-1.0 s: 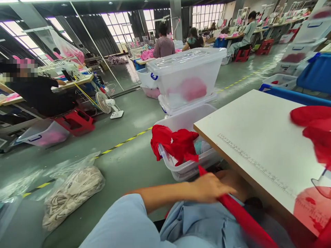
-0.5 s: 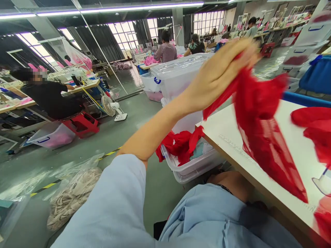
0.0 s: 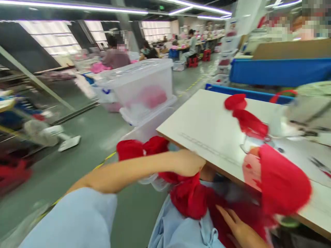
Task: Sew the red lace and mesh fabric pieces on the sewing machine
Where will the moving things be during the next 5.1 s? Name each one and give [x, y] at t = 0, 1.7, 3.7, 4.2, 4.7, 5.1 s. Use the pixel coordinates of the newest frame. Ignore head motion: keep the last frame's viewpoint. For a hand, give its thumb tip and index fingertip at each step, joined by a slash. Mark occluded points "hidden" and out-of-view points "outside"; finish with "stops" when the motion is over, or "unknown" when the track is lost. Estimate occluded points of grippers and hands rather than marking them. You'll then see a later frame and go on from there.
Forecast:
red lace and mesh garment piece: [279, 180] [292, 168] [297, 165] [284, 169] [282, 169] [293, 172]
left hand: [196, 174]/[193, 182] [255, 157]/[266, 145] [259, 159]/[260, 151] [296, 162]/[278, 160] [296, 157]/[274, 158] [278, 148]/[267, 149]
right hand: [229, 232]/[214, 208] [320, 164]/[313, 167] unknown

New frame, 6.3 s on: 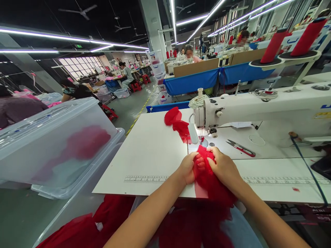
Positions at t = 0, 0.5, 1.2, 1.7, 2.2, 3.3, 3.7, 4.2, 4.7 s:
left hand: [200, 156]/[196, 158] [204, 156]/[197, 158] [187, 146]/[181, 145] [197, 155]/[203, 158] [196, 154]/[203, 153] [195, 153]/[198, 158] [195, 152]/[196, 155] [197, 151]/[197, 154] [210, 164]/[204, 153]
right hand: [211, 156]/[207, 155] [218, 157]/[209, 157] [209, 157]/[201, 154] [211, 156]/[201, 150] [210, 154]/[203, 151] [210, 151]/[204, 148] [210, 150]/[203, 147] [209, 151]/[202, 146] [217, 154]/[206, 154]

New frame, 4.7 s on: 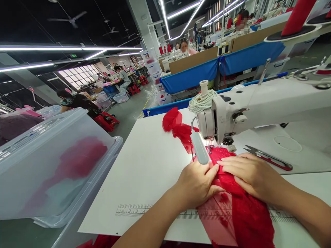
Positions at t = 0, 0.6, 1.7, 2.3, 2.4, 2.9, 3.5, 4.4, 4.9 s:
red lace and mesh garment piece: [235, 200] [235, 196] [233, 196] [235, 195] [236, 195] [233, 192] [231, 190] [231, 190] [230, 187]
left hand: [229, 192]/[216, 168] [232, 198]/[217, 167] [227, 190]/[213, 168] [233, 199]/[216, 167] [233, 200]/[216, 166] [227, 190]/[214, 163] [229, 196]/[214, 169] [230, 198]/[215, 166] [227, 192]/[214, 162]

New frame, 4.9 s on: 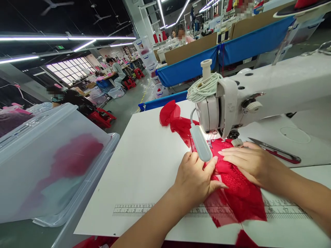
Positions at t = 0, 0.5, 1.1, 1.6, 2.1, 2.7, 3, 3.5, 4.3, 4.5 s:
red lace and mesh garment piece: [234, 183] [230, 179] [232, 180] [231, 180] [230, 176] [229, 173] [222, 172] [223, 170] [223, 159] [222, 163]
left hand: [230, 189]/[215, 157] [230, 187]/[214, 156] [231, 187]/[215, 162] [232, 191]/[216, 161] [229, 184]/[216, 156] [215, 166]/[210, 155] [189, 132]/[188, 126] [216, 193]/[213, 194] [223, 179]/[214, 185] [215, 179]/[216, 172]
right hand: [240, 161]/[222, 162] [240, 159]/[219, 157] [242, 161]/[222, 163] [242, 161]/[223, 163] [242, 157]/[222, 158] [239, 156]/[217, 152] [239, 155]/[217, 152] [235, 161]/[223, 164] [239, 163]/[236, 171] [237, 169]/[223, 168]

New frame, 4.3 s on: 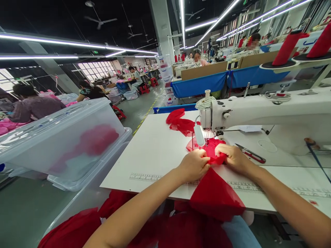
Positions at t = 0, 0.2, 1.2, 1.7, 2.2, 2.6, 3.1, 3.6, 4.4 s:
left hand: [210, 163]/[204, 168] [205, 165]/[206, 161] [203, 152]/[197, 148] [202, 148]/[199, 147] [207, 149]/[199, 147] [203, 150]/[201, 154] [203, 154]/[203, 161] [204, 168]/[209, 156] [215, 176]/[208, 153]
right hand: [223, 155]/[219, 160] [221, 160]/[211, 158] unknown

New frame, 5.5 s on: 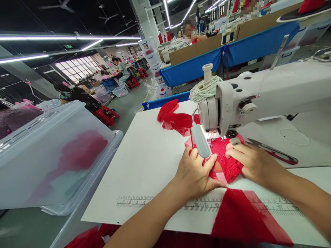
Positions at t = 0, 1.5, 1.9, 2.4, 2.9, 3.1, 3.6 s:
red lace and mesh garment piece: [220, 158] [219, 153] stops
left hand: [230, 190]/[214, 154] [217, 162]/[214, 168] [218, 172]/[217, 175] [246, 209]/[219, 169] [245, 205]/[217, 165] [243, 201]/[216, 163] [239, 195]/[214, 158]
right hand: [247, 160]/[229, 161] [233, 162]/[221, 157] [237, 163]/[233, 171] [239, 164]/[232, 171] [236, 160]/[227, 166] [235, 157]/[226, 163] [232, 154]/[224, 159]

